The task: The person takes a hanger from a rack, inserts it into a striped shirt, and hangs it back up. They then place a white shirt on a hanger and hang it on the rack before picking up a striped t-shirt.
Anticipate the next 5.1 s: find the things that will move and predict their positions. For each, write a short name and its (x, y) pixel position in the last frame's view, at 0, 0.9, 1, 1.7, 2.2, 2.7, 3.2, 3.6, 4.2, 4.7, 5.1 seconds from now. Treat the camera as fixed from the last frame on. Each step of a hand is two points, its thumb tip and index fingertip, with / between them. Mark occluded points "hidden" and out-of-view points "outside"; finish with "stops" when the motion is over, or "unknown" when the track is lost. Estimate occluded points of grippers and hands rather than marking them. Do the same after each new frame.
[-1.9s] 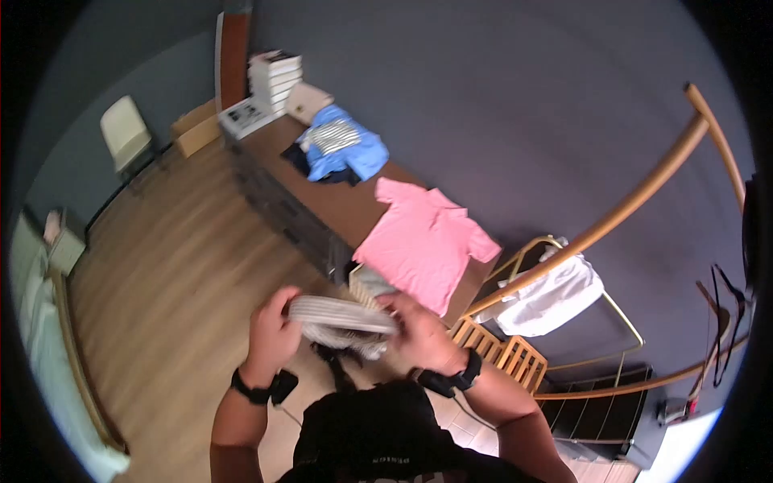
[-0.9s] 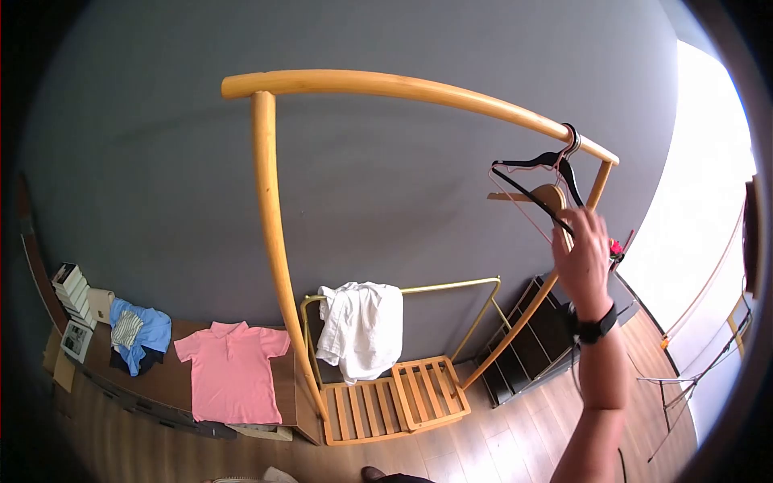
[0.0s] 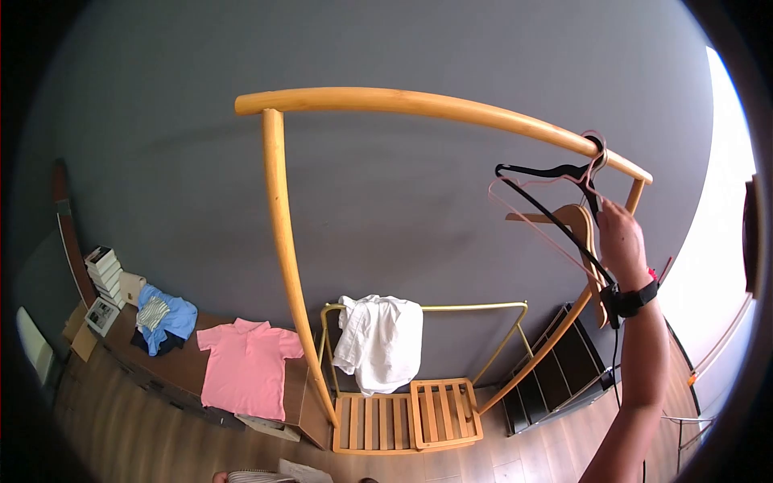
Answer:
striped button-up shirt: (280, 475) (250, 474) (248, 469) (238, 480) outside (267, 459) (276, 443) (293, 451) (303, 447) (312, 449) (320, 451)
pink hanger: (565, 215) (344, 401) (314, 381) (233, 431) (259, 449) (224, 399) (241, 377) (271, 383) (278, 383) (286, 386) (296, 377)
left hand: (229, 480)/(228, 474) (213, 462)/(208, 455) (213, 456)/(209, 449) (201, 445)/(205, 442) (226, 471)/(219, 456) (242, 464)/(226, 448) (301, 470)/(291, 463) (299, 482)/(297, 471) outside/(311, 478) (324, 472)/(307, 478) outside
right hand: (604, 211)/(603, 206) (372, 401)/(367, 411) (361, 402)/(354, 414) (279, 445)/(266, 455) (289, 444)/(283, 450) (267, 408)/(257, 415) (277, 385)/(265, 392) (297, 381)/(299, 397) (300, 378)/(298, 390) (314, 390)/(310, 402) (334, 372)/(332, 385)

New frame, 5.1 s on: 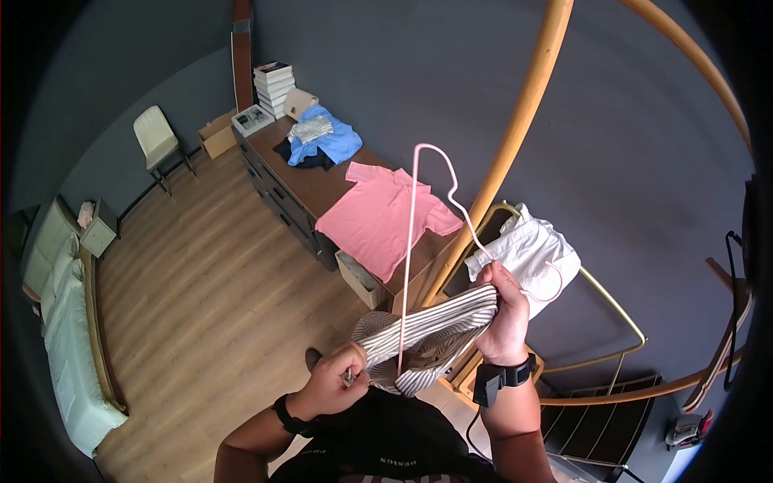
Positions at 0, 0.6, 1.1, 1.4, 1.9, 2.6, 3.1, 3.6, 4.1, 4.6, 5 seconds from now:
striped button-up shirt: (420, 339) (385, 331) (356, 311) (347, 314) (370, 313) (383, 328) (378, 337) (350, 288) (351, 300) (360, 308) (345, 300)
pink hanger: (449, 248) (415, 253) (385, 302) (372, 306) (414, 325) (470, 314) (447, 300) (372, 235) (328, 246) (341, 266) (356, 247)
left hand: (369, 375)/(357, 372) (329, 301)/(320, 287) (288, 263)/(282, 256) (277, 262)/(277, 261) (355, 326)/(349, 325) (308, 307)/(307, 302) (324, 319)/(320, 302) (245, 273)/(243, 285) (269, 295)/(260, 297) (257, 300)/(243, 302) (266, 286)/(257, 285)
right hand: (503, 264)/(492, 277) (484, 306)/(459, 318) (438, 334)/(424, 331) (429, 334)/(421, 332) (404, 329)/(400, 325) (452, 319)/(444, 319) (425, 321)/(419, 319) (462, 286)/(461, 264) (464, 275)/(460, 280) (491, 260)/(487, 261) (450, 290)/(450, 283)

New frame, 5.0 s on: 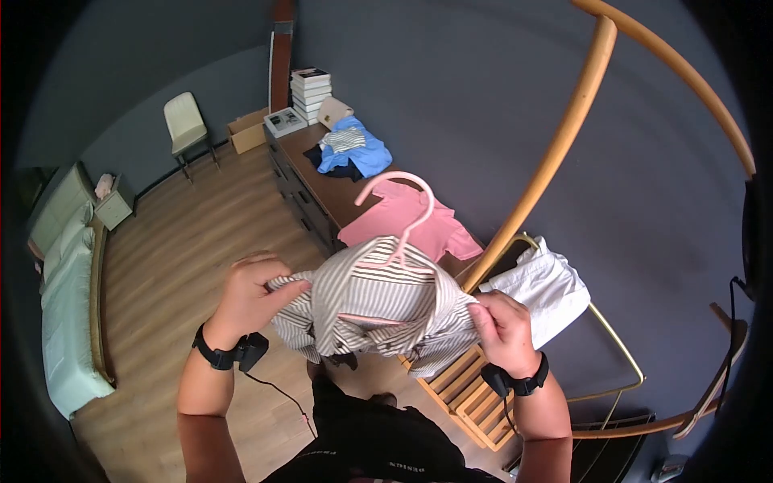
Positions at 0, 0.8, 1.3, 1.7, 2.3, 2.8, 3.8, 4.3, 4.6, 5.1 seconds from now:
striped button-up shirt: (377, 308) (406, 290) (409, 285) (418, 279) (405, 287) (409, 300) (408, 299) (406, 295) stops
pink hanger: (394, 260) (457, 227) (463, 215) (461, 215) (429, 219) (410, 232) (417, 229) (415, 223) (410, 228) (414, 222)
left hand: (301, 285)/(291, 283) (288, 272)/(269, 253) (352, 318)/(339, 297) (358, 324)/(378, 317) (403, 331)/(402, 308) (392, 329)/(390, 320) (368, 337)/(374, 322) (386, 348)/(399, 331) (383, 336)/(386, 328) (382, 328)/(388, 320)
right hand: (474, 309)/(474, 303) (517, 292)/(512, 295) (516, 292)/(509, 295) (516, 294)/(510, 297) (497, 298)/(496, 301) (491, 307)/(494, 308) (494, 307)/(495, 307) (492, 297)/(491, 303) stops

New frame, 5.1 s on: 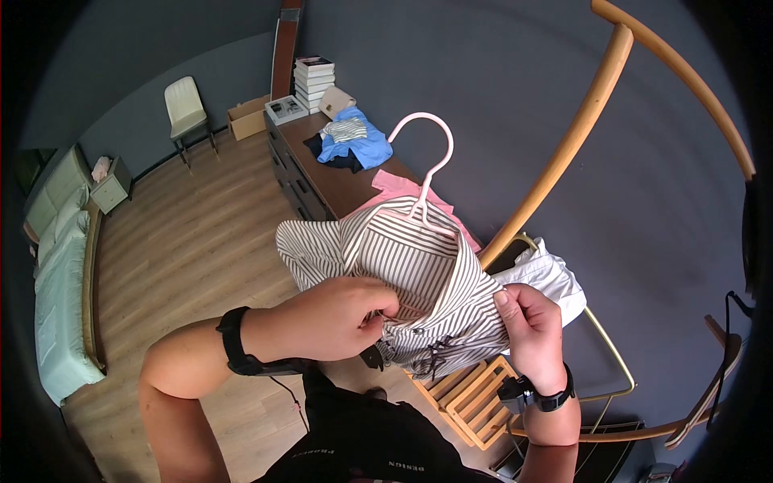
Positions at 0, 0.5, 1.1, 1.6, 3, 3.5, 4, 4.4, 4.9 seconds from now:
striped button-up shirt: (408, 287) (404, 289) (399, 296) (501, 300) (602, 316) stops
pink hanger: (418, 215) (412, 218) (410, 236) (615, 223) (717, 175) stops
left hand: (383, 324)/(388, 316) (372, 340)/(388, 324) (380, 352)/(389, 339) (413, 373)/(443, 317) (326, 366)/(325, 364) (283, 403)/(284, 406) (272, 382)/(273, 385) (242, 370)/(243, 375) (228, 331)/(231, 333)
right hand: (497, 297)/(495, 303) (495, 302)/(493, 308) (503, 319)/(501, 320) (651, 332)/(645, 335) (569, 407)/(566, 404) (452, 472)/(451, 475) (419, 390)/(417, 392) (393, 378)/(389, 385) (369, 345)/(370, 347)

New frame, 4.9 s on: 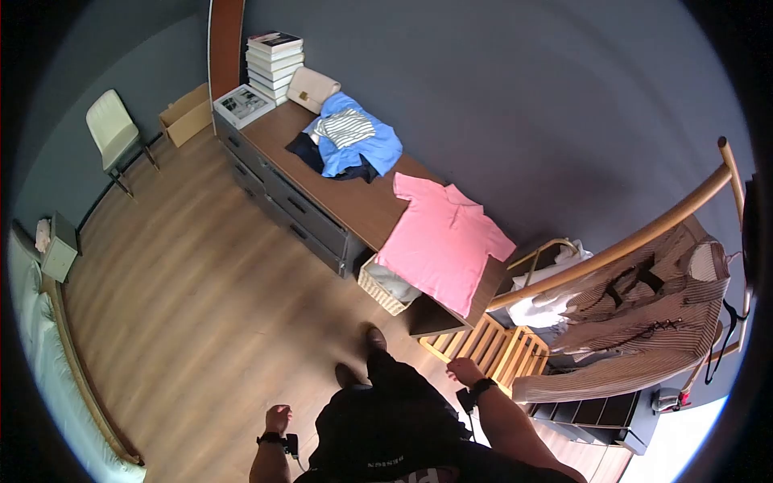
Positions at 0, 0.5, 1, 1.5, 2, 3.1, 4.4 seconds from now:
white shirt: (543, 298) (543, 298) (543, 298) (543, 298) (543, 298) (550, 288) (501, 464)
left hand: (287, 407)/(290, 406) (290, 421)/(293, 421) (277, 365)/(280, 366) (272, 318)/(275, 319) (293, 387)/(296, 389) (368, 444)/(370, 446) (447, 480)/(438, 462)
right hand: (446, 370)/(445, 370) (436, 337)/(436, 340) (395, 255)/(397, 256) (456, 262)/(456, 264) (557, 306)/(559, 302) (584, 268)/(587, 265) (602, 461)/(590, 466)

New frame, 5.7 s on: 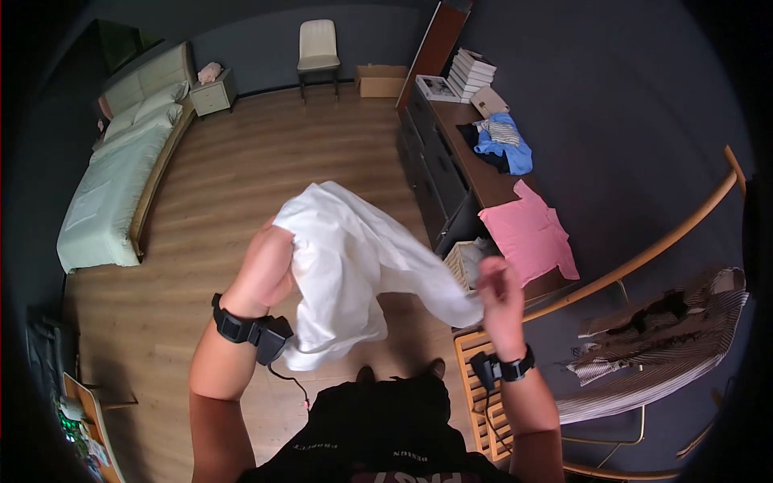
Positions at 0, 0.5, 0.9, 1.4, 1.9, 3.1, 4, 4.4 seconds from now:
white shirt: (350, 272) (362, 288) (416, 328) (432, 311) (427, 294) (409, 309) (454, 360) (445, 350)
left hand: (305, 220)/(325, 205) (354, 235)/(373, 223) (394, 326)/(390, 301) (407, 324)/(401, 309) (365, 262)/(365, 236) (368, 258)/(364, 242) (436, 391)/(439, 378) (426, 388)/(426, 379)
right hand: (475, 289)/(479, 267) (394, 340)/(388, 309) (458, 285)/(457, 254) (462, 288)/(460, 262) (502, 272)/(492, 253) (483, 311)/(471, 301) (508, 344)/(489, 330) (503, 329)/(489, 322)

